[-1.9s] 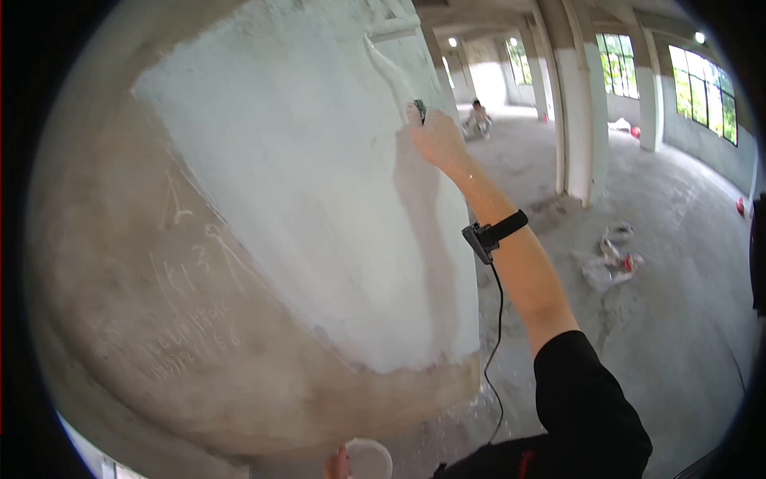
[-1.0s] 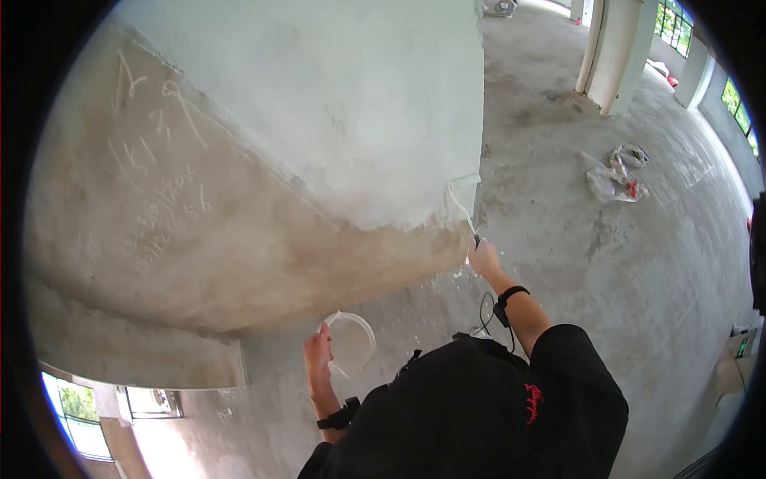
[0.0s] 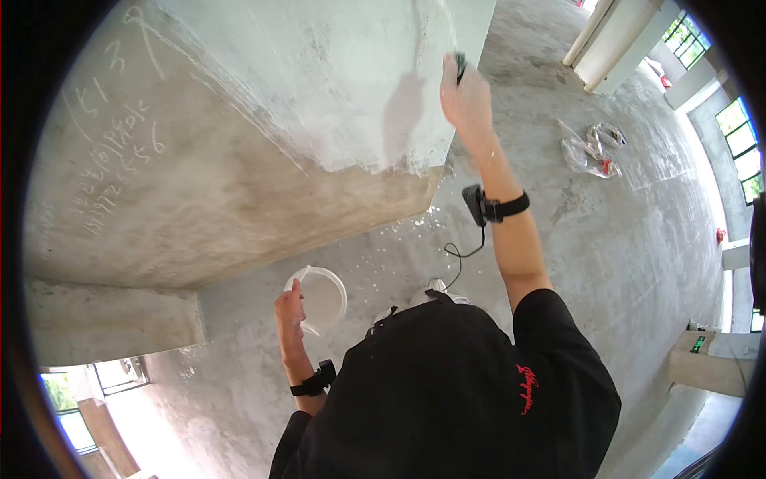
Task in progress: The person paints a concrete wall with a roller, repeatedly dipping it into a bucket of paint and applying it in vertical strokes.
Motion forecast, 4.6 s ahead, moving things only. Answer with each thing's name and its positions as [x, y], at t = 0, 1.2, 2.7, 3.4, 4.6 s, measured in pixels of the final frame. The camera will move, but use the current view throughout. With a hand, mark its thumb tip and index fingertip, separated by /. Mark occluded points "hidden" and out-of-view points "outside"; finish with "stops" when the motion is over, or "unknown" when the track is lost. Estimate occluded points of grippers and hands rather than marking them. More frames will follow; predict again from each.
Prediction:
small paint roller: [452, 30] [428, 165] [351, 164] [263, 88] [471, 282]
white paint bucket: [316, 299] [313, 300] [255, 312] [253, 287] [224, 269]
left hand: [296, 279]/[301, 297] [283, 289]/[297, 307] [238, 299]/[244, 314] [236, 272]/[241, 287] [220, 272]/[229, 273]
right hand: [445, 65]/[451, 82] [435, 185]/[442, 196] [357, 197]/[360, 207] [288, 134]/[302, 142] [477, 327]/[488, 339]

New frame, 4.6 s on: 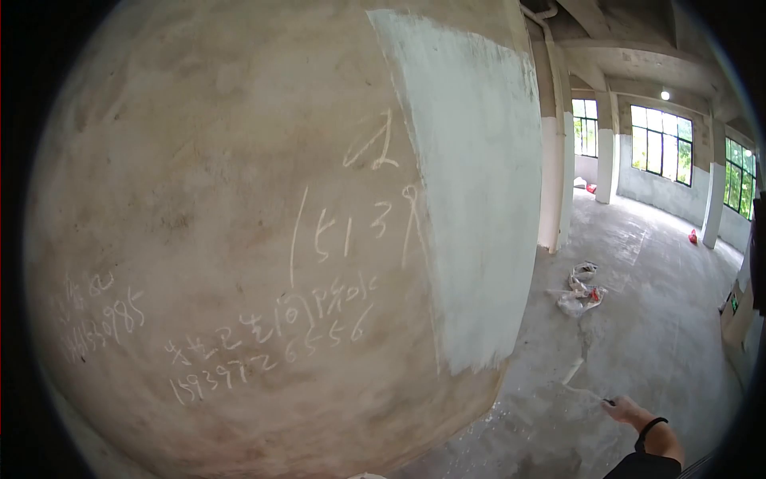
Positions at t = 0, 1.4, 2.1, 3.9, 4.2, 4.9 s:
small paint roller: [583, 389] [426, 97] [443, 198] hidden hidden [457, 61]
right hand: [603, 405]/[612, 411] [443, 130]/[448, 158] [462, 235]/[463, 263] unknown

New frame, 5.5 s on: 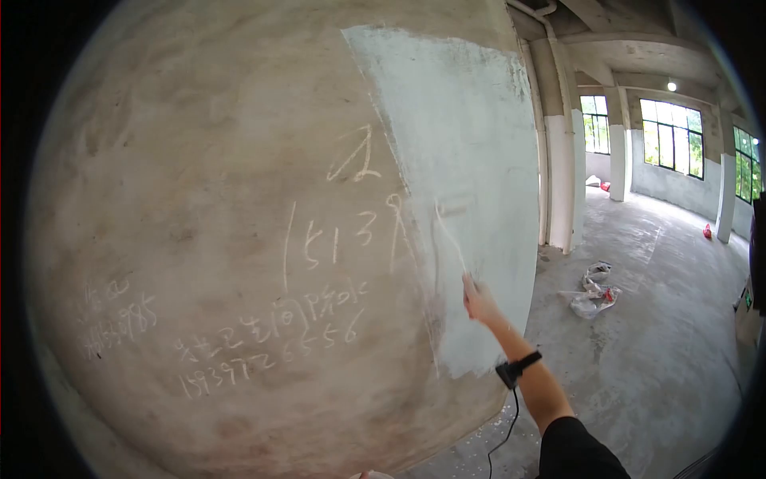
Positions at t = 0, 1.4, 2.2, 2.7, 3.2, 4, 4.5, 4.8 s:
small paint roller: [454, 239] [358, 75] [434, 354] [435, 427] outside outside outside outside
white paint bucket: [372, 475] outside outside outside outside outside stops
left hand: [365, 472]/outside outside outside outside [379, 477]/outside [395, 476]/outside [392, 476]/outside [388, 473]/outside
right hand: [466, 275]/[467, 299] [369, 100]/[378, 134] [449, 381]/[453, 401] [458, 438]/[472, 448] outside outside outside outside/[460, 478]

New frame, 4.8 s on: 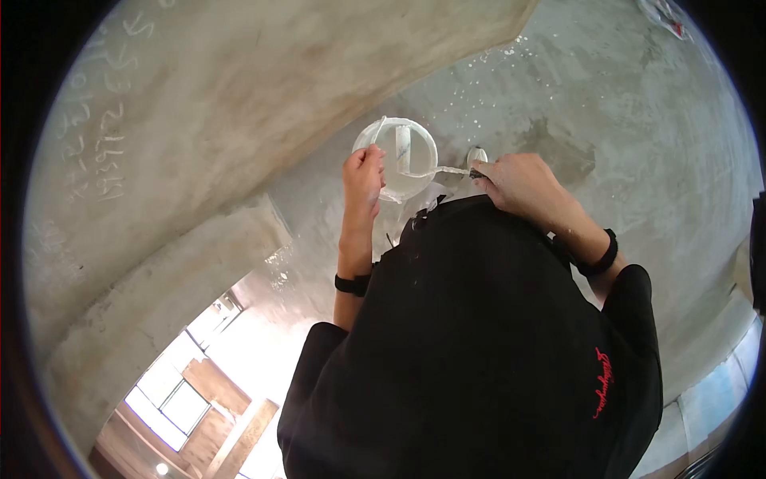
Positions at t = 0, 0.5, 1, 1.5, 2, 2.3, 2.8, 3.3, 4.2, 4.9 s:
small paint roller: [437, 170] [435, 171] [430, 169] [417, 176] [409, 179] [423, 124] outside hidden hidden hidden
white paint bucket: [396, 158] [397, 155] [390, 159] [378, 164] [371, 174] [361, 186] [336, 196] [367, 197] [366, 208] [369, 201]
left hand: [375, 145]/[385, 158] [373, 144]/[385, 157] [369, 148]/[381, 159] [361, 151]/[374, 160] [356, 159]/[367, 168] [353, 168]/[354, 184] [328, 181]/[330, 194] [349, 181]/[353, 193] [351, 189]/[357, 200] [354, 186]/[359, 195]
right hand: [484, 180]/[485, 171] [478, 181]/[482, 176] [474, 181]/[478, 174] [461, 181]/[459, 172] [462, 190]/[461, 177] [488, 168]/[496, 159] [520, 11]/[523, 26] unknown

